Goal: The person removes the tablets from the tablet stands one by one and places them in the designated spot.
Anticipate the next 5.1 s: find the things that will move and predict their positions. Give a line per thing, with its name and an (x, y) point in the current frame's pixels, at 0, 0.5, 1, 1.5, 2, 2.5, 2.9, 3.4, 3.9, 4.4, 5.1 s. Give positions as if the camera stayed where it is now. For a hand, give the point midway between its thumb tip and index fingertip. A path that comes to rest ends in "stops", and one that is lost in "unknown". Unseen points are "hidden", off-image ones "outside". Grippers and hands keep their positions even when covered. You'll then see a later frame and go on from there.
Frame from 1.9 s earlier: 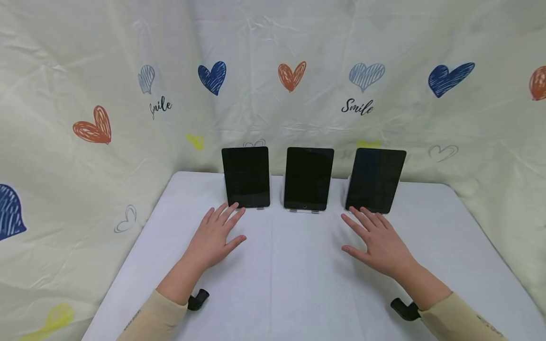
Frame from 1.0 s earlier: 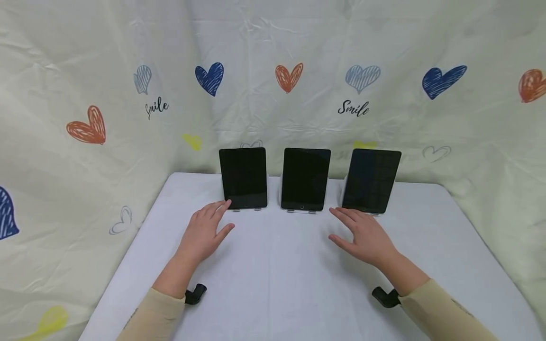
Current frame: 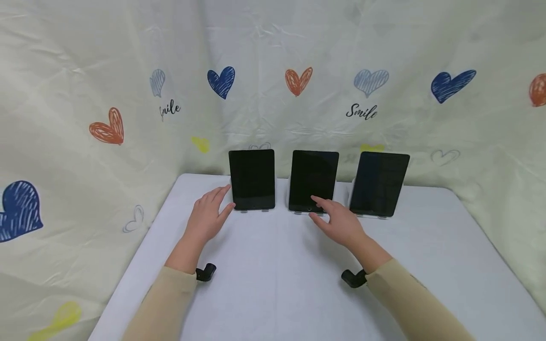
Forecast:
black tablet: (253, 179) (253, 179) (253, 179) (253, 179) (252, 179) (252, 180) (252, 181) (252, 182) (253, 182) (255, 188) (256, 208)
left hand: (238, 197) (238, 193) (236, 185) (237, 178) (240, 175) (240, 176) (237, 178) (236, 178) (237, 177) (239, 181) (240, 196)
right hand: (317, 207) (308, 197) (295, 185) (285, 177) (279, 172) (278, 172) (279, 174) (281, 175) (282, 176) (285, 180) (286, 198)

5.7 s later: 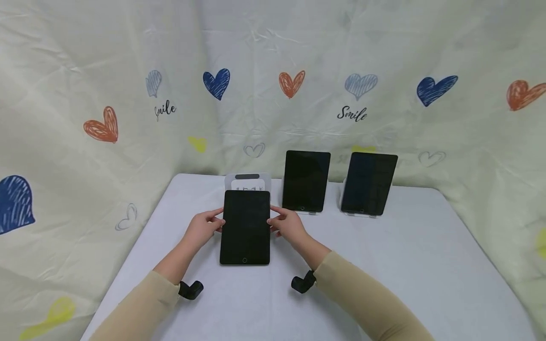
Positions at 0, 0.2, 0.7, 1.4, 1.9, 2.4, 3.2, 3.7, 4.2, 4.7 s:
black tablet: (246, 227) (245, 233) (245, 244) stops
left hand: (230, 215) (230, 221) (231, 234) (228, 238) (228, 238) (228, 237) (235, 225) (253, 215) (265, 205) (275, 196)
right hand: (276, 213) (275, 218) (275, 231) (271, 236) (272, 237) (272, 236) (284, 227) (301, 217) (321, 207) (334, 197)

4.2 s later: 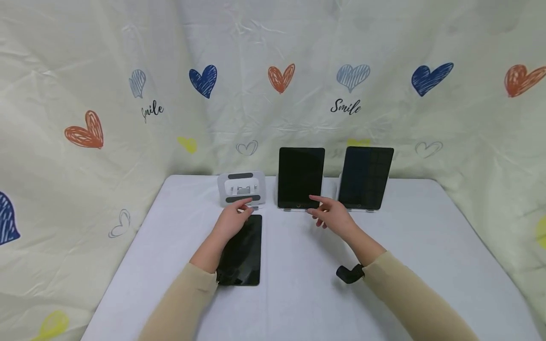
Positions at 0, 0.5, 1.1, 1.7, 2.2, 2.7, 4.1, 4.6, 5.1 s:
black tablet: (300, 178) (300, 178) (300, 178) (301, 178) (300, 179) (300, 180) (303, 189) (300, 202) (299, 221)
left hand: (259, 204) (269, 195) (280, 181) (288, 170) (287, 171) (286, 172) (287, 178) (284, 190) (283, 207)
right hand: (316, 204) (329, 193) (332, 178) (328, 170) (329, 171) (331, 172) (335, 178) (332, 190) (331, 206)

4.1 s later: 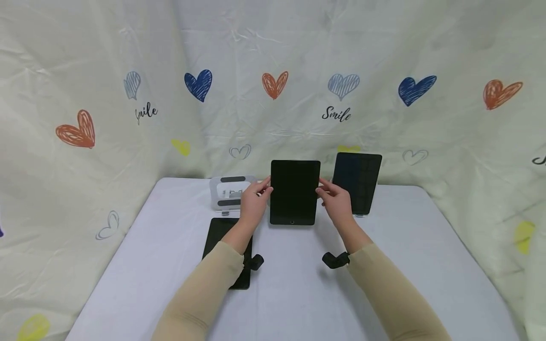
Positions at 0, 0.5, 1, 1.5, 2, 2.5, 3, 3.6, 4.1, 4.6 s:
black tablet: (294, 192) (291, 205) (290, 224) (293, 239) (294, 249) (293, 252) (294, 251) (294, 250) (300, 251) (300, 251)
left hand: (279, 181) (276, 193) (274, 210) (278, 228) (277, 240) (277, 243) (277, 242) (277, 242) (278, 239) (285, 233)
right hand: (325, 182) (322, 193) (321, 210) (323, 225) (322, 237) (320, 239) (320, 240) (320, 240) (323, 237) (328, 233)

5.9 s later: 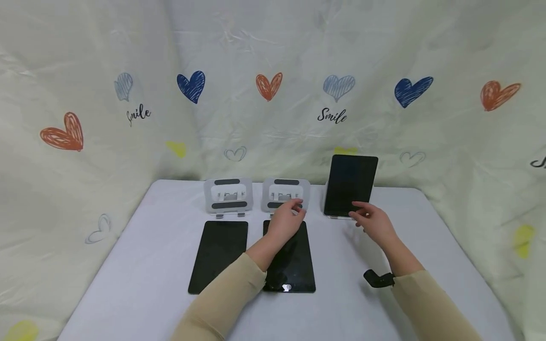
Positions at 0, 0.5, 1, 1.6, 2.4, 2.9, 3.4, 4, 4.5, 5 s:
black tablet: (351, 186) (351, 186) (351, 186) (350, 187) (352, 188) (352, 188) (354, 187) (354, 194) (355, 209) (356, 223)
left hand: (311, 205) (323, 196) (336, 186) (339, 184) (339, 184) (339, 183) (339, 181) (339, 187) (340, 200) (340, 216)
right hand: (359, 209) (373, 195) (381, 187) (379, 182) (384, 184) (385, 183) (386, 182) (388, 187) (389, 199) (388, 212)

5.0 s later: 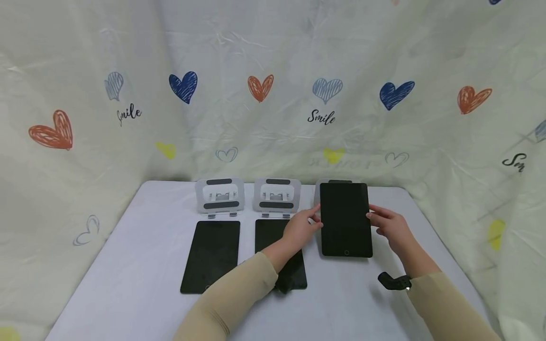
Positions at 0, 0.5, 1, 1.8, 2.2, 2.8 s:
black tablet: (346, 220) (347, 233) (348, 243) (348, 252) stops
left hand: (330, 213) (329, 231) (329, 241) (331, 250) stops
right hand: (375, 209) (375, 221) (375, 233) (374, 242) stops

